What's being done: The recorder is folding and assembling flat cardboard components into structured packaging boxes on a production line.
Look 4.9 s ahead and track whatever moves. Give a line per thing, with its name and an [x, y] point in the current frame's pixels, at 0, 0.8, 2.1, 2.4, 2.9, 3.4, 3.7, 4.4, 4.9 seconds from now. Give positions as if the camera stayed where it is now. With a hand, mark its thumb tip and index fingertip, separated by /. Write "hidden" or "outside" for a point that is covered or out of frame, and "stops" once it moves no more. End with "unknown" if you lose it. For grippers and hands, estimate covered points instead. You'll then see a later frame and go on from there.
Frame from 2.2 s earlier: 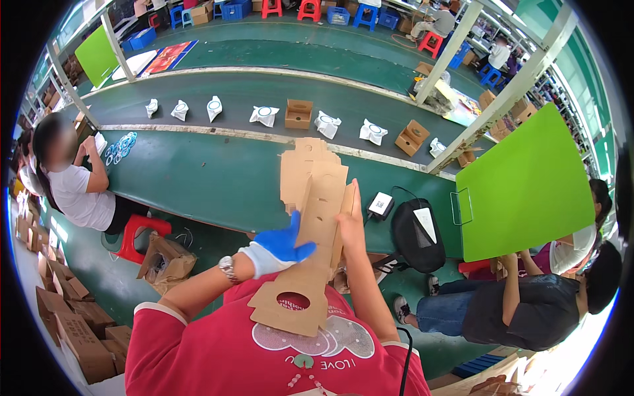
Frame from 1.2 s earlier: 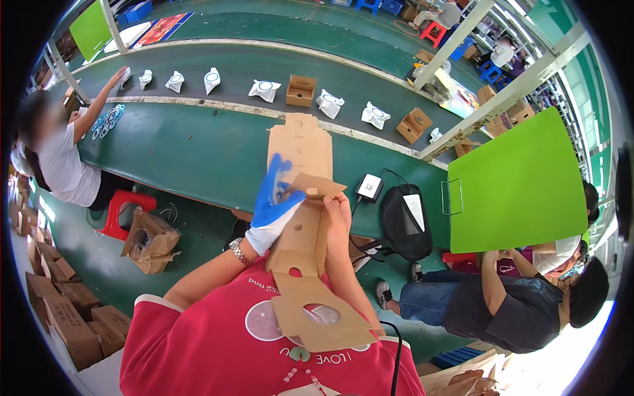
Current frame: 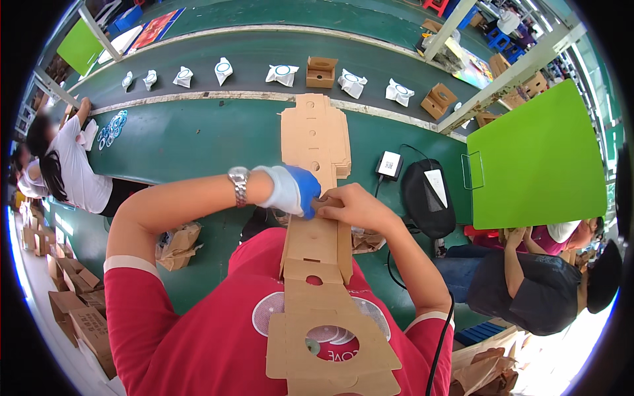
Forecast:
brown die-cut cardboard box: [317, 267] [306, 124] [298, 180] [307, 188] [321, 236] [320, 186] [323, 184] [318, 189] [317, 188]
left hand: [310, 212]/[306, 200] [309, 167]/[304, 141] [290, 197]/[291, 180] [293, 193]/[278, 167] [296, 214]/[300, 204] [289, 172]/[295, 158] [316, 217]/[307, 168] [332, 213]/[313, 172] [320, 212]/[313, 168]
right hand: [324, 214]/[327, 206] [312, 172]/[312, 175] [319, 186]/[320, 180] [328, 187]/[326, 187] [315, 208]/[320, 207] [321, 188]/[323, 193] [332, 185]/[339, 186] [328, 189]/[337, 188] [329, 189]/[335, 186]

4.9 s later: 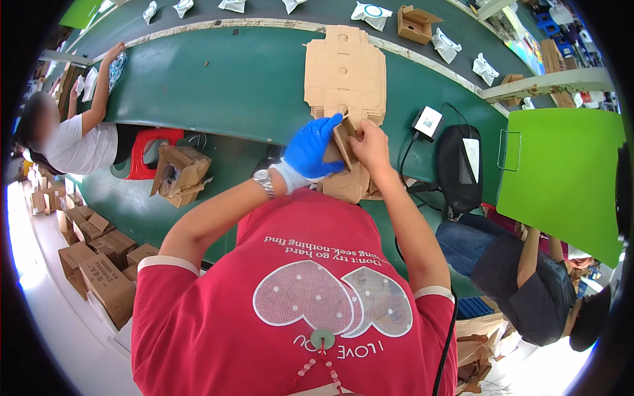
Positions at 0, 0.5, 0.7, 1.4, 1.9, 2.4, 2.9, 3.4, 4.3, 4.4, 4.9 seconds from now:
brown die-cut cardboard box: [342, 144] [339, 159] [338, 154] [331, 88] outside [431, 12] stops
brown die-cut cardboard box: [344, 84] [344, 84] [344, 84] [344, 84] [344, 84] [349, 86] [370, 93] [329, 122] [352, 178] [353, 191] [356, 197]
left hand: [341, 165]/[338, 114] [327, 144]/[328, 128] [332, 141]/[330, 130] [300, 111]/[295, 100] outside [337, 161]/[330, 146] [346, 125]/[352, 118] [280, 78]/[290, 75] [329, 116]/[343, 119] [334, 119]/[342, 110] [343, 129]/[348, 122]
right hand: [354, 137]/[361, 135] [357, 149]/[355, 137] [350, 148]/[355, 136] [348, 116]/[359, 110] [354, 169]/[378, 160] [356, 163]/[376, 149] [381, 128]/[366, 124] [400, 110]/[368, 104] [368, 135]/[360, 118] [377, 132]/[365, 127] [395, 124]/[371, 129]

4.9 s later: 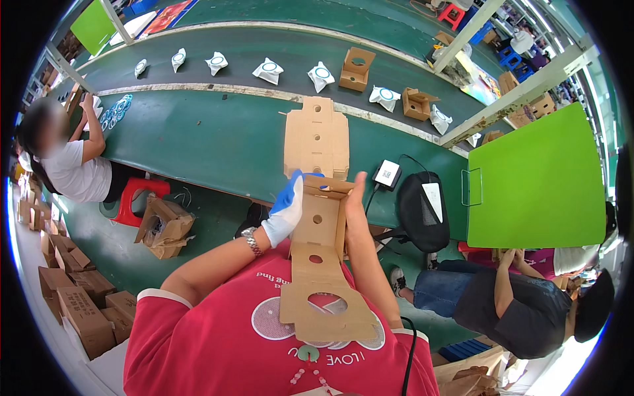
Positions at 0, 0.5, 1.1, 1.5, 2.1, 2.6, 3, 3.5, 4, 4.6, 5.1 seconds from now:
brown die-cut cardboard box: [319, 238] [312, 244] [296, 157] [284, 143] [279, 166] [286, 166] [289, 163] [292, 187] [288, 200] [298, 207] [290, 232]
left hand: [307, 181]/[312, 177] [317, 201]/[312, 191] [313, 213]/[318, 176] [304, 181]/[308, 138] [282, 167]/[307, 160] [289, 172]/[301, 167] [293, 170]/[306, 166] [274, 193]/[296, 192] [278, 201]/[286, 188] [268, 195]/[276, 188] [295, 215]/[287, 206]
right hand: [351, 174]/[331, 181] [328, 203]/[327, 191] [336, 177]/[336, 181] [315, 193]/[341, 159] [291, 222]/[320, 186] [278, 219]/[304, 207] [289, 219]/[303, 203] [319, 193]/[319, 175] [306, 199]/[303, 193] [323, 210]/[315, 200] [298, 206]/[301, 201]

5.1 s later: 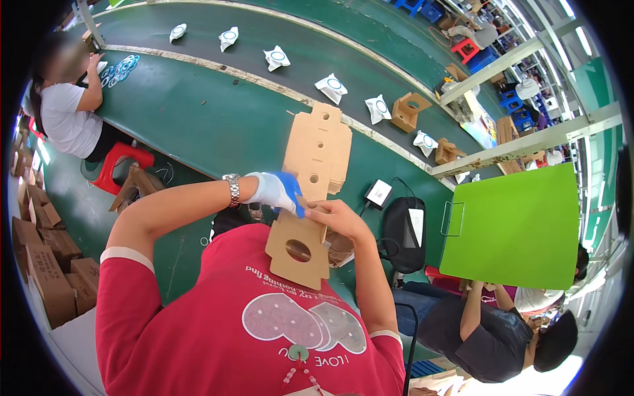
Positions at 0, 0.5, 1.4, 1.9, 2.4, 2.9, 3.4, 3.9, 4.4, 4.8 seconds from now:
brown die-cut cardboard box: [300, 238] [315, 182] [311, 184] [309, 186] [303, 187] [308, 175] [349, 70] [361, 82] stops
brown die-cut cardboard box: [318, 156] [318, 156] [318, 156] [318, 156] [318, 156] [318, 156] [318, 156] [318, 156] [324, 160] [295, 164]
left hand: [303, 220]/[292, 209] [268, 182]/[264, 159] [311, 215]/[302, 172] [296, 208]/[299, 167] [293, 190]/[301, 177] [298, 190]/[301, 172] [333, 75]/[326, 78] [274, 172]/[273, 170] [302, 206]/[306, 207] [263, 119]/[282, 124]
right hand: [308, 212]/[307, 207] [331, 189]/[338, 192] [315, 191]/[323, 191] [312, 192]/[316, 188] [313, 203]/[317, 188] [315, 192]/[325, 192] [319, 206]/[344, 208] [313, 226]/[329, 219] [317, 205]/[309, 214] [310, 209]/[296, 219]

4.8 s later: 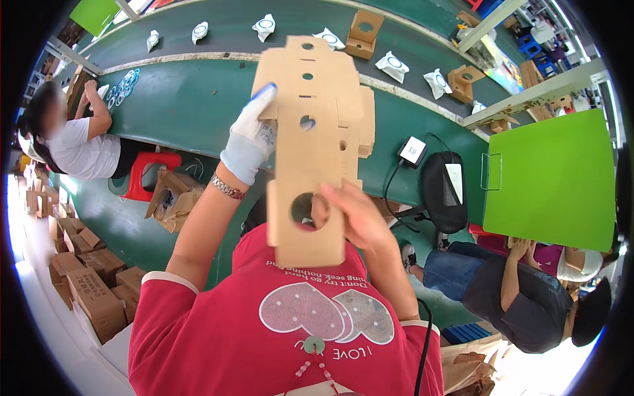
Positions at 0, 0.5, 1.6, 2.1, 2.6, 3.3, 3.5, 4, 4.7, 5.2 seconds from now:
brown die-cut cardboard box: [307, 134] [329, 182] [346, 197] [341, 211] [334, 217] [313, 194] [328, 138] [346, 168] [342, 180] [345, 191]
left hand: [263, 94]/[286, 95] [317, 165]/[314, 143] [340, 158]/[348, 150] [339, 155]/[345, 137] [317, 152]/[324, 158] [341, 151]/[351, 137] [330, 172]/[340, 140] [325, 152]/[349, 149] [329, 173]/[331, 147] [322, 185]/[316, 149]
right hand: [330, 179]/[317, 192] [355, 162]/[362, 134] [376, 172]/[375, 151] [367, 164]/[359, 160] [371, 165]/[349, 169] [365, 156]/[374, 156] [349, 155]/[348, 159] [389, 163]/[374, 142] [355, 174]/[364, 165] [352, 183]/[350, 175]

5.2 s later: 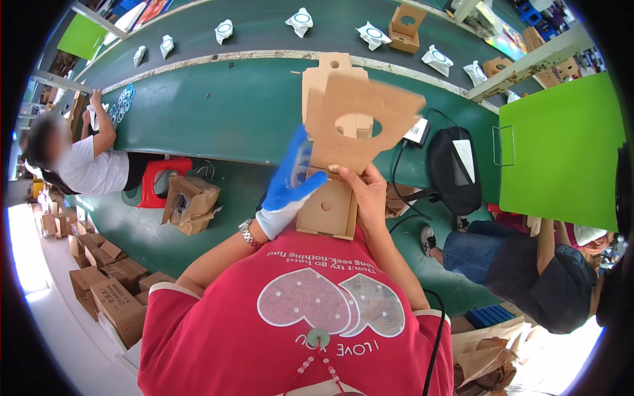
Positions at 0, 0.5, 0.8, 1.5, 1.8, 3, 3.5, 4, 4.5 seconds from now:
brown die-cut cardboard box: [339, 178] [323, 222] [316, 211] [333, 132] [339, 131] [323, 146] [315, 120] [312, 14] [312, 19]
left hand: [314, 174]/[305, 138] [328, 183]/[330, 181] [328, 178]/[329, 168] [341, 168]/[323, 112] [350, 158]/[339, 113] [330, 145]/[332, 132] [310, 141]/[313, 126] [293, 24]/[293, 26] [284, 154]/[292, 150]
right hand: [347, 169]/[345, 160] [341, 181]/[343, 178] [336, 177]/[340, 172] [355, 143]/[363, 140] [356, 143]/[365, 142] [344, 160]/[348, 143] [339, 136]/[345, 127] [348, 180]/[375, 172] [353, 181]/[369, 166]

